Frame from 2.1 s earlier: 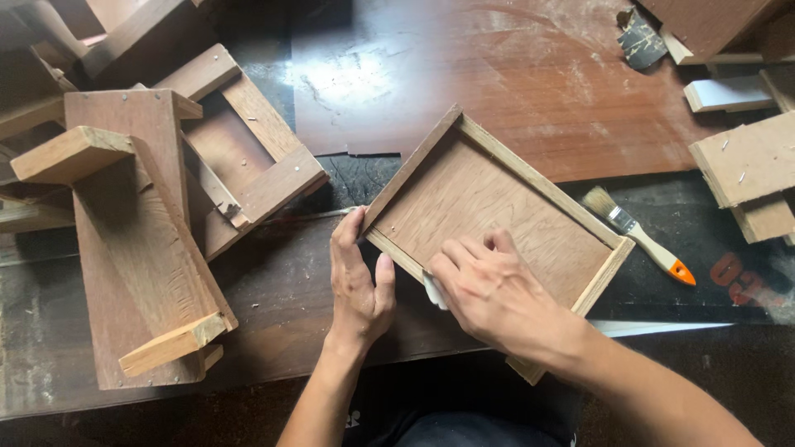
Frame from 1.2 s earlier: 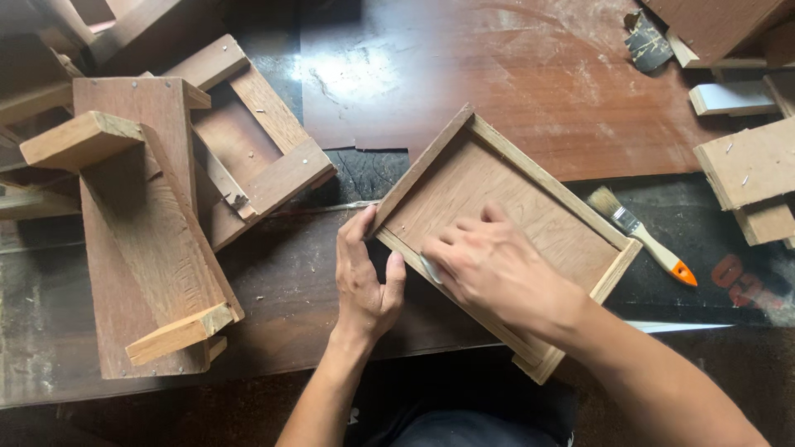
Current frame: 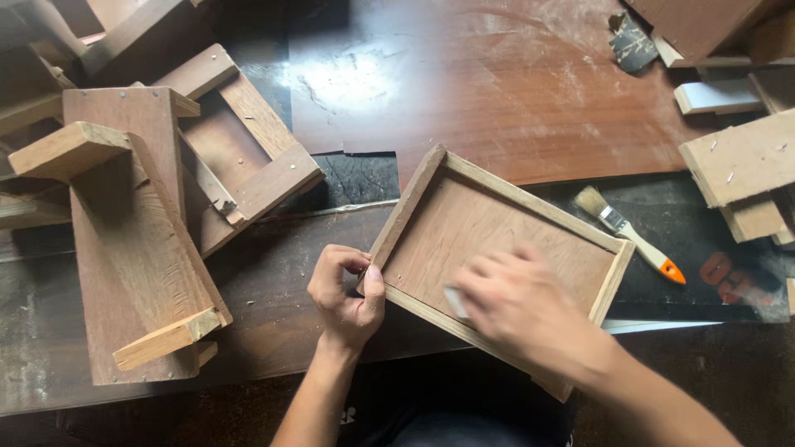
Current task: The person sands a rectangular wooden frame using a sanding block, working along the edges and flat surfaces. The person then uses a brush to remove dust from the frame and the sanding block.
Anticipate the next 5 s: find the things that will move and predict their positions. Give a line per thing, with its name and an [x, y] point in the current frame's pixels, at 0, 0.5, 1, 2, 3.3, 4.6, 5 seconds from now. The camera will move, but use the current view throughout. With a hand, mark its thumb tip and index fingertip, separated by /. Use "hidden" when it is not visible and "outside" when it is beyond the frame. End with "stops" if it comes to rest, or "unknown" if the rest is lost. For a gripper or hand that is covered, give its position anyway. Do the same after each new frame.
rectangular wooden tray frame: [501, 269] [505, 275] [484, 277] [482, 293] stops
small folded piece of sandpaper: [456, 302] [518, 309] [520, 300] [377, 280] [381, 333] [377, 347] [373, 295]
left hand: [369, 267]/[363, 265] [477, 227]/[482, 176] [404, 181]/[422, 156] [356, 275]/[363, 230] [357, 265]/[364, 234] stops
right hand: [462, 301]/[456, 286] [521, 303]/[532, 311] [523, 292]/[531, 294] [384, 276]/[394, 272] [377, 329]/[393, 324] [378, 363]/[392, 355] [378, 311]/[393, 314]

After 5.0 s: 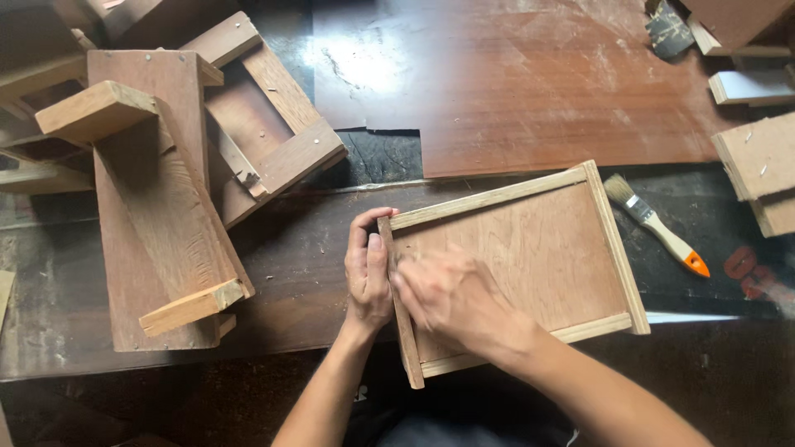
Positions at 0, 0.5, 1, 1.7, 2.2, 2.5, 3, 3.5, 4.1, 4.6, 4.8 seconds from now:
rectangular wooden tray frame: [509, 271] [512, 271] [510, 270] [510, 272] [515, 271] [510, 270] [525, 269] [533, 273] [585, 270] stops
small folded piece of sandpaper: [396, 271] [395, 252] [392, 254] [398, 281] [402, 302] [404, 316] [454, 281] [475, 272] [453, 203] [447, 210] [448, 208]
left hand: [377, 237]/[389, 211] [379, 236]/[391, 213] [377, 234]/[389, 210] [379, 239]/[389, 215] [376, 238]/[386, 213] [385, 242]/[390, 213] [388, 240]/[392, 214] [417, 263]/[403, 212] [475, 260]/[443, 202] [477, 263]/[447, 208] [477, 263]/[449, 208]
right hand: [401, 287]/[416, 291] [403, 270]/[415, 270] [395, 271]/[411, 277] [415, 324]/[422, 318] [400, 281]/[418, 281] [419, 337]/[430, 331] [455, 303]/[465, 300] [478, 291]/[486, 290] [450, 215]/[466, 224] [449, 216]/[471, 228] [453, 219]/[475, 228]

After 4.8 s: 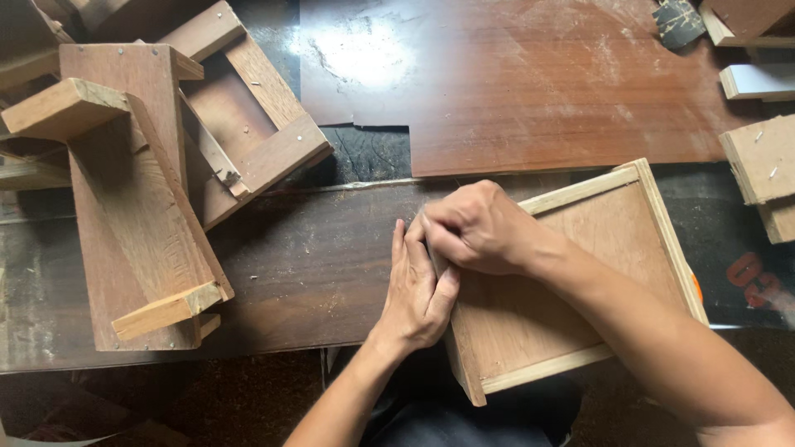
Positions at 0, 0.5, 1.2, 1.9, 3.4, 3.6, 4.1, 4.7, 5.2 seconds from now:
small folded piece of sandpaper: [425, 215] [427, 229] [430, 234] [432, 216] [432, 233] [452, 260] [459, 239] [398, 224] [435, 240]
left hand: [455, 273]/[428, 213] [455, 273]/[432, 216] [456, 279]/[431, 218] [458, 278]/[432, 217] [461, 281]/[439, 220] [460, 283]/[431, 219] [466, 283]/[438, 214] [410, 226]/[391, 229] [426, 260]/[431, 234]
right hand: [430, 226]/[453, 236] [434, 241]/[448, 241] [431, 243]/[456, 247] [429, 238]/[452, 242] [442, 243]/[450, 248] [430, 227]/[446, 233] [462, 227]/[470, 246] [454, 214]/[445, 212] [455, 213]/[447, 219]

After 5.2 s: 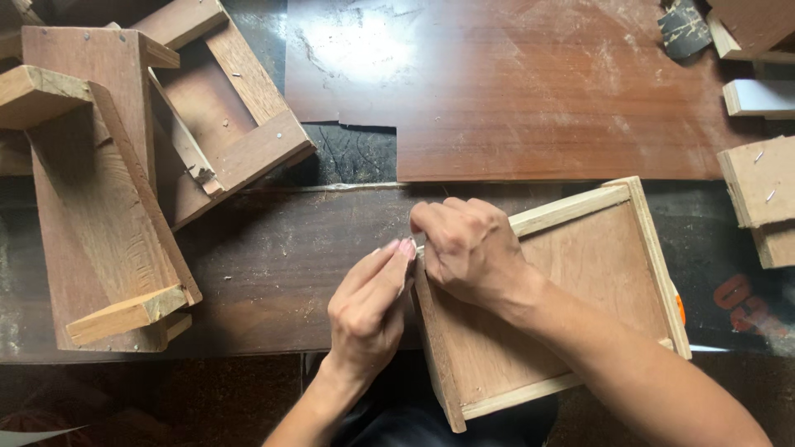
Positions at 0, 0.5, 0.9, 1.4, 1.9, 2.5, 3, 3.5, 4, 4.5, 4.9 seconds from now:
small folded piece of sandpaper: [411, 252] [414, 256] [403, 276] [412, 282] [416, 286] [414, 282] [419, 293] [413, 305] [415, 287] [420, 257] [429, 309]
left hand: [402, 272]/[407, 246] [407, 272]/[410, 250] [393, 283]/[399, 256] [397, 287]/[413, 265] [400, 285]/[416, 261] [403, 290]/[411, 263] [401, 296]/[416, 269] [408, 311]/[413, 284] [409, 293]/[415, 269] [418, 265]/[423, 240] [420, 314]/[427, 284]
right hand: [435, 224]/[427, 229] [426, 234]/[433, 241] [428, 233]/[432, 238] [430, 233]/[433, 239] [427, 232]/[432, 243] [429, 233]/[434, 242] [433, 233]/[437, 241] [433, 236]/[435, 243] [436, 228]/[430, 229] [426, 223]/[417, 190] [422, 226]/[413, 196]

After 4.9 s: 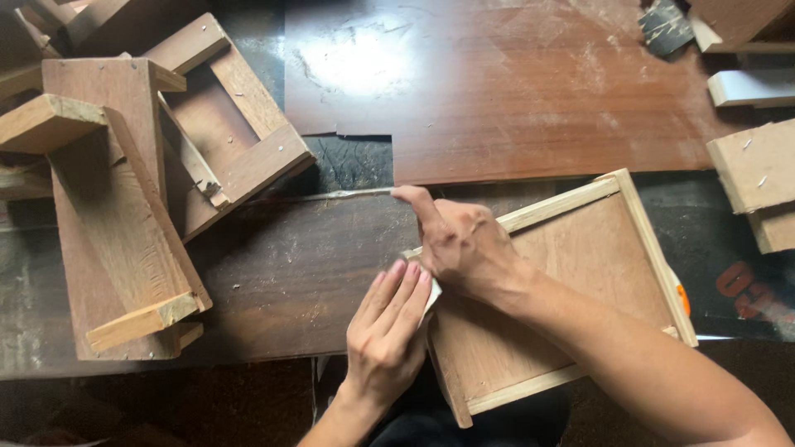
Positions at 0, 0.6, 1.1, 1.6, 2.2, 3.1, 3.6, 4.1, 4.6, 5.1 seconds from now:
small folded piece of sandpaper: [430, 294] [425, 252] [426, 252] [416, 249] [401, 270] [421, 251] stops
left hand: [421, 300]/[426, 270] [421, 258]/[432, 235] [423, 258]/[435, 235] [408, 263]/[417, 239] [404, 272]/[412, 246] [414, 261]/[421, 244] [416, 262]/[423, 245] [415, 269]/[421, 248] [420, 269]/[428, 250] [418, 269]/[421, 246]
right hand: [420, 217]/[409, 188] [462, 194]/[425, 169] [457, 195]/[425, 159] [461, 200]/[429, 166] [459, 203]/[427, 168] [456, 204]/[426, 167] [454, 208]/[424, 169] [456, 209]/[426, 170] [454, 213]/[423, 177] [454, 212]/[424, 179]

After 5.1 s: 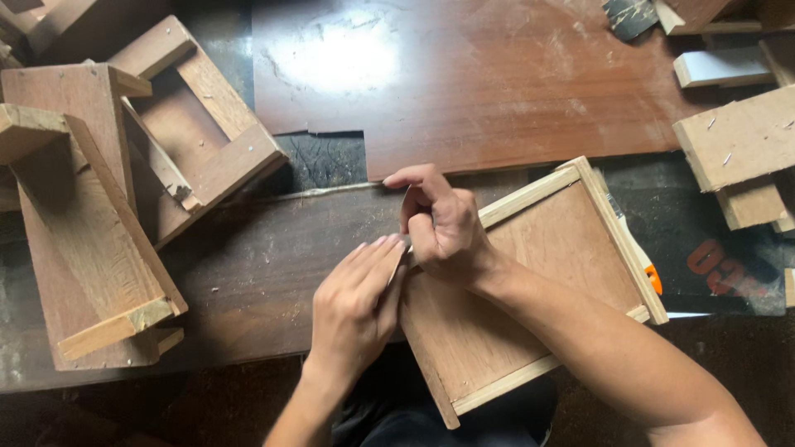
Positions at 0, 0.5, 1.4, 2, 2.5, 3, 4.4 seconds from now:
rectangular wooden tray frame: [523, 289] [530, 294] [520, 296] [517, 310] [518, 301] [516, 301] [525, 298]
small folded piece of sandpaper: [401, 253] [382, 273] [385, 265] [380, 271] [370, 284] [373, 288] [390, 266]
left hand: [397, 273]/[399, 249] [385, 283]/[383, 262] [386, 278]/[385, 256] [387, 276]/[393, 267] [379, 285]/[379, 262] [380, 304]/[373, 276] [387, 282]/[391, 260]
right hand: [428, 214]/[397, 183] [431, 212]/[400, 187] [425, 217]/[394, 192] [400, 223]/[375, 215] [400, 216]/[380, 211] [388, 237]/[370, 216] [423, 212]/[393, 187]

